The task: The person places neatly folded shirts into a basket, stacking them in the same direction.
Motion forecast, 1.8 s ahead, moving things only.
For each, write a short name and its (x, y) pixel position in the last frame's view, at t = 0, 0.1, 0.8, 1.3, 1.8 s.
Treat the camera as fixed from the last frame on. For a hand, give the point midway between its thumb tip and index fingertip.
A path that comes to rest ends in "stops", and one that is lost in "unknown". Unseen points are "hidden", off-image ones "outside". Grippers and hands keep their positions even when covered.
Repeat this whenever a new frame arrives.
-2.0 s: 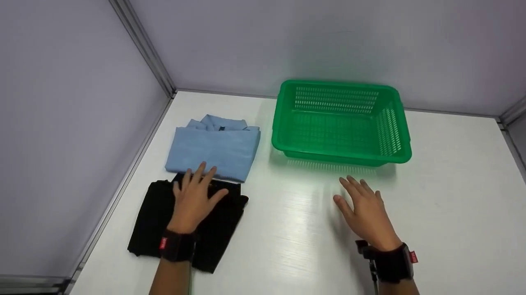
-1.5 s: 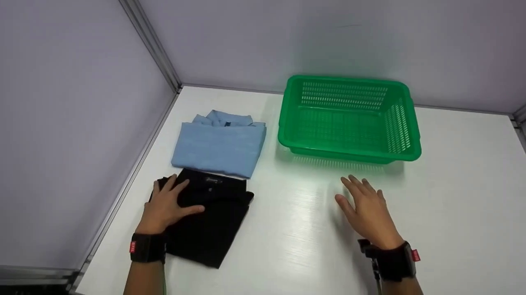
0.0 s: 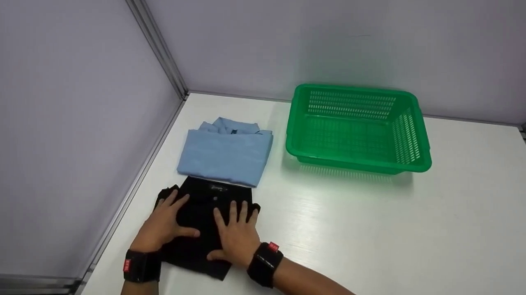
folded black polo shirt: (204, 228) (204, 228) (207, 239) (235, 245) (271, 249)
left hand: (197, 212) (198, 213) (204, 226) (231, 232) (267, 235)
right hand: (212, 230) (213, 231) (219, 244) (248, 249) (287, 253)

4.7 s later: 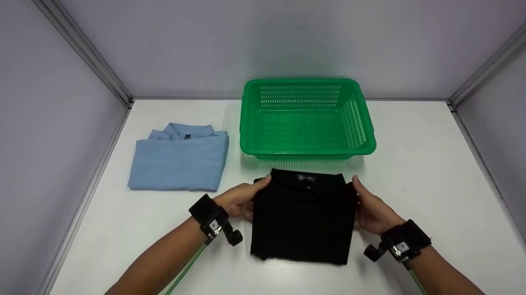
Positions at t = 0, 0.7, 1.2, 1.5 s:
folded black polo shirt: (304, 217) (304, 220) (305, 220) (311, 207)
left hand: (272, 186) (272, 190) (270, 188) (268, 176)
right hand: (347, 184) (341, 195) (346, 194) (359, 186)

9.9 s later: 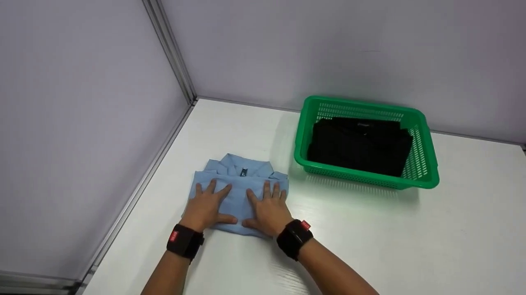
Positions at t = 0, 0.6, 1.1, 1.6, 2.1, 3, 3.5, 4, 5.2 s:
folded light blue polo shirt: (238, 197) (241, 208) (255, 214) (269, 221) (287, 227) (319, 241) (334, 243) (341, 243) (337, 248)
left hand: (236, 202) (240, 212) (253, 220) (268, 226) (286, 233) (317, 247) (332, 250) (336, 247) (305, 218)
right hand: (246, 205) (250, 216) (264, 223) (281, 230) (298, 236) (331, 252) (347, 256) (357, 256) (391, 247)

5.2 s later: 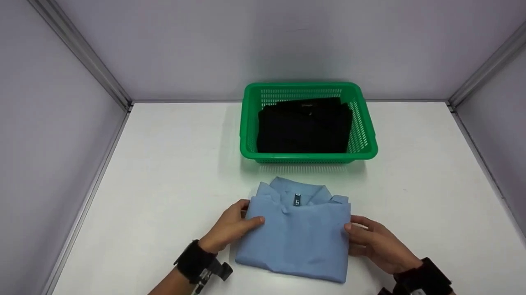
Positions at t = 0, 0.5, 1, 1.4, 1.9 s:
folded light blue polo shirt: (296, 232) (297, 234) (299, 238) (305, 230) (314, 188)
left hand: (261, 210) (266, 213) (268, 218) (269, 209) (273, 168)
right hand: (344, 219) (329, 219) (330, 225) (340, 217) (353, 178)

